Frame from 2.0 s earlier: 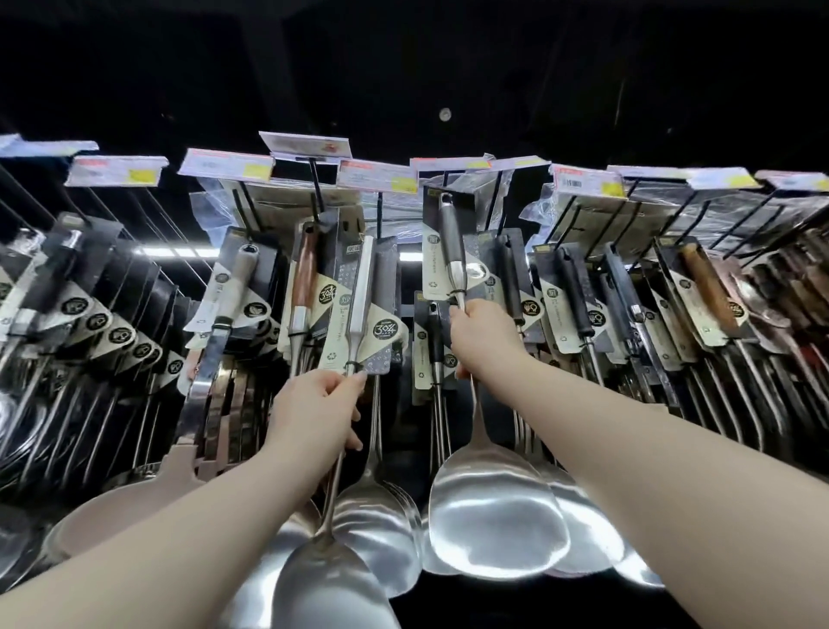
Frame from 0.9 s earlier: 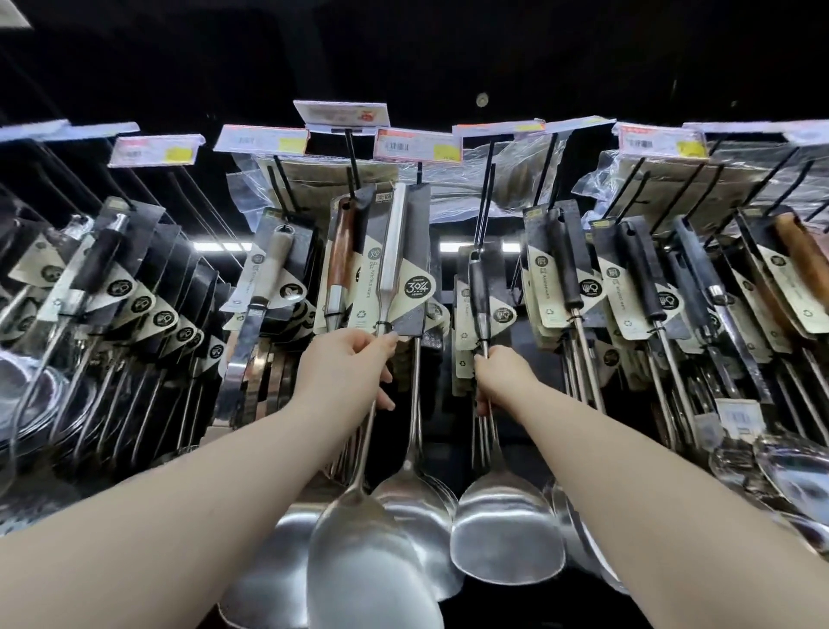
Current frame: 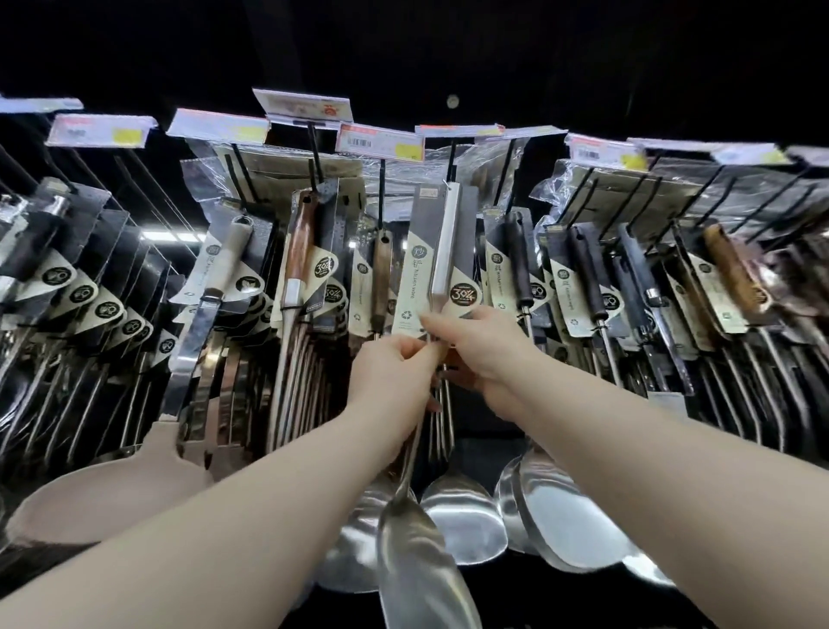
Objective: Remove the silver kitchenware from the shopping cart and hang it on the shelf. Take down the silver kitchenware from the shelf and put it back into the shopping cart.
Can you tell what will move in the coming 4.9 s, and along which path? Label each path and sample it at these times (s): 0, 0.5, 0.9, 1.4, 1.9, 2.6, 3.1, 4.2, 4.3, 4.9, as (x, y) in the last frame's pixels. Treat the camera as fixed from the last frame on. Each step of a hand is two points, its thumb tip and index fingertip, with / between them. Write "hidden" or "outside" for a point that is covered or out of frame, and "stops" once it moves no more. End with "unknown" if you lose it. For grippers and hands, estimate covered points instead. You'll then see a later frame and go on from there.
all-steel silver spatula: (425, 383) (462, 372) (454, 351) (465, 342) (445, 372) (445, 397) (452, 389) stops
left hand: (445, 337)/(444, 370) (475, 412)/(475, 426) (459, 368)/(470, 390) (471, 349)/(482, 377) (450, 390)/(458, 414) (443, 401)/(435, 403) (521, 470)/(456, 412) unknown
right hand: (415, 315)/(418, 321) (451, 297)/(452, 296) (443, 270)/(441, 273) (453, 255)/(449, 259) (434, 329)/(435, 342) (431, 372)/(443, 383) (530, 438)/(527, 379) unknown

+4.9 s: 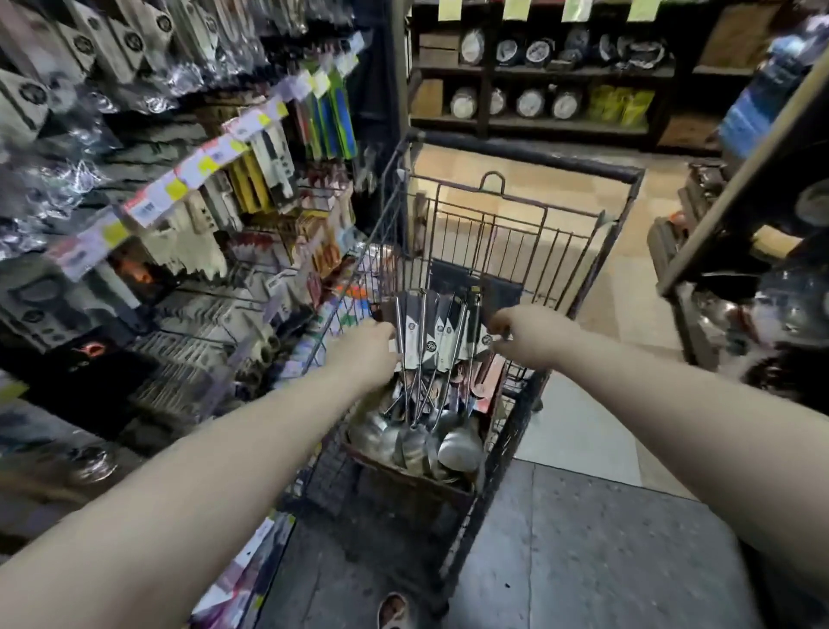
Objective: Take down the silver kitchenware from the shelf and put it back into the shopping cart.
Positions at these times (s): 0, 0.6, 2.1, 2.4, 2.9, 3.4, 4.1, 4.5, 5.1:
black-handled steel spatula: (468, 376) (468, 376) (419, 224) (345, 166) hidden hidden hidden hidden hidden
all-steel silver spatula: (421, 376) (421, 376) (348, 240) (228, 202) hidden hidden hidden hidden hidden
left hand: (400, 351)/(389, 335) (423, 379)/(413, 377) (346, 238)/(359, 249) (221, 193)/(247, 211) unknown
right hand: (488, 344)/(488, 331) (475, 368)/(480, 371) (412, 209)/(421, 227) (330, 141)/(344, 166) unknown

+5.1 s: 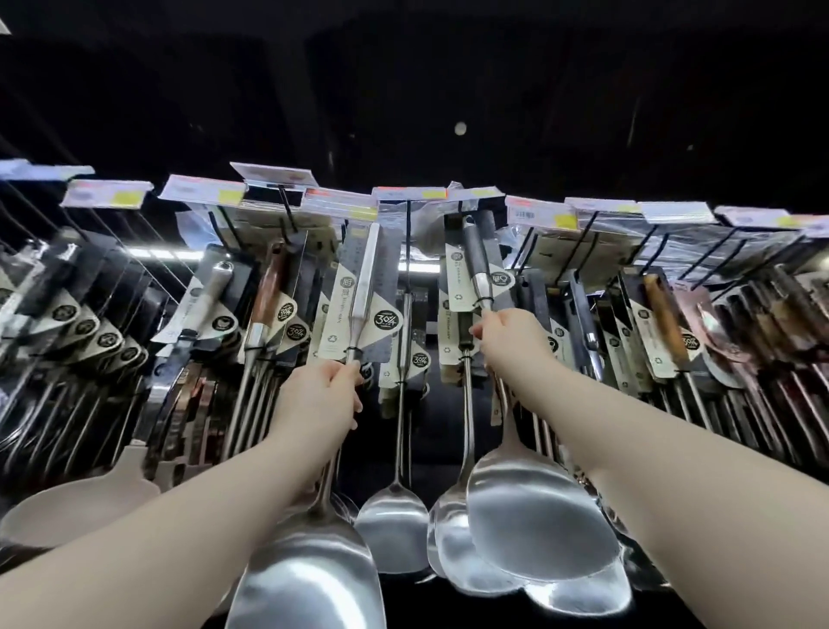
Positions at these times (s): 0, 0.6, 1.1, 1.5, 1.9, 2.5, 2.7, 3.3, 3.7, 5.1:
black-handled steel spatula: (501, 383) (488, 408) (473, 418) (467, 423) stops
all-steel silver spatula: (342, 415) (339, 422) (342, 416) (379, 406) (404, 390) (401, 380) (401, 389) (404, 380) (404, 405) (388, 413)
left hand: (350, 357)/(366, 385) (346, 360)/(361, 388) (347, 357)/(363, 382) (386, 351)/(399, 384) (413, 365)/(423, 385) (403, 364)/(411, 380) (399, 377)/(404, 399) (400, 359)/(409, 369) (402, 385)/(415, 383) (384, 434)/(371, 414)
right hand: (487, 308)/(471, 332) (476, 338)/(465, 360) (465, 364)/(459, 392) (376, 327)/(388, 356) (395, 313)/(390, 323) (390, 302)/(385, 316) (390, 312)/(384, 326) (391, 302)/(386, 310) (393, 336)/(398, 351) (425, 422)/(440, 403)

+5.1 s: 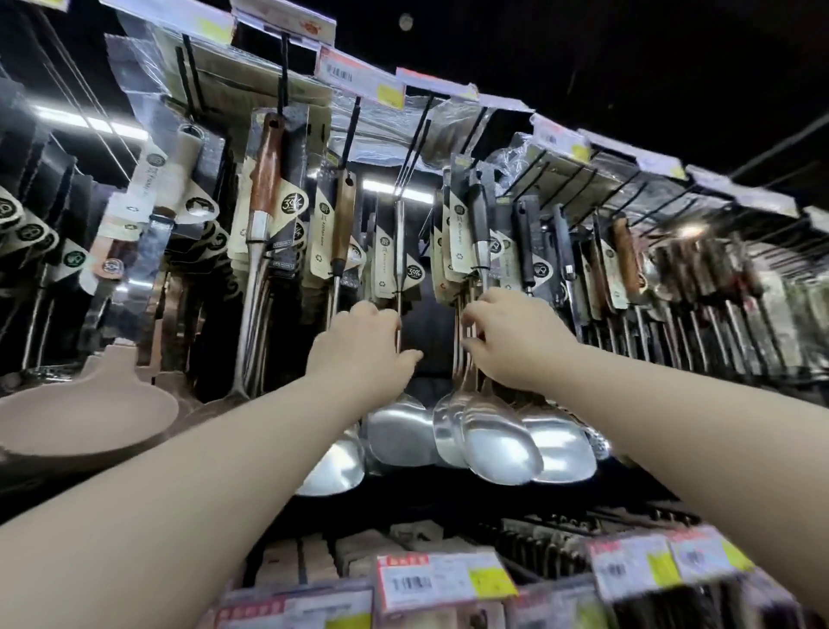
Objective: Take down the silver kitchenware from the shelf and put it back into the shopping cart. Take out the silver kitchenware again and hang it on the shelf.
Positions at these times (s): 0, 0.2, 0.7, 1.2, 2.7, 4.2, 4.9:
left hand: (422, 343)/(396, 324) (531, 356)/(491, 335) unknown
right hand: (457, 333)/(462, 317) (612, 364)/(607, 345) unknown

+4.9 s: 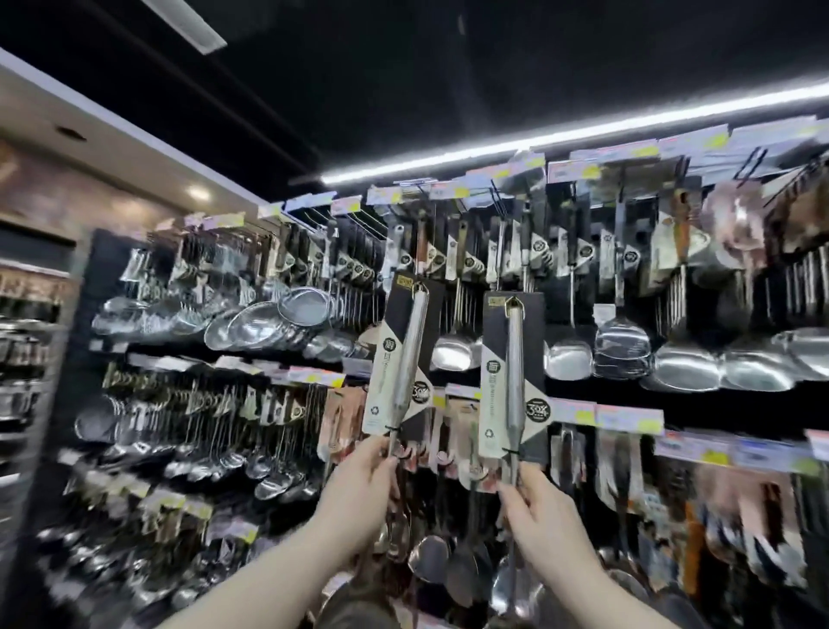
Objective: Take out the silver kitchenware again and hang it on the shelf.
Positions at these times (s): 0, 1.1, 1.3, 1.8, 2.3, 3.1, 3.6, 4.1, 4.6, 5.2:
all-steel silver spatula: (513, 493) (486, 303) (478, 292) (477, 287) (486, 297) (477, 310) hidden hidden hidden hidden
all-steel silver spatula: (385, 473) (441, 320) (436, 315) (433, 314) (440, 306) (462, 304) (482, 294) (483, 291) (486, 300) (485, 293)
left hand: (389, 456)/(406, 453) (440, 308)/(445, 311) (435, 299)/(441, 301) (434, 298)/(439, 302) (439, 292)/(445, 295) (464, 289)/(469, 294) (480, 295)/(484, 298) (481, 287)/(482, 295) (485, 294)/(484, 305) (484, 287)/(483, 302)
right hand: (499, 479)/(497, 492) (482, 279)/(481, 288) (478, 268)/(475, 277) (477, 263)/(475, 269) (487, 277)/(483, 284) (453, 272)/(458, 284) (472, 257)/(479, 256) (475, 249)/(475, 251) (478, 259)/(479, 263) (477, 251)/(478, 251)

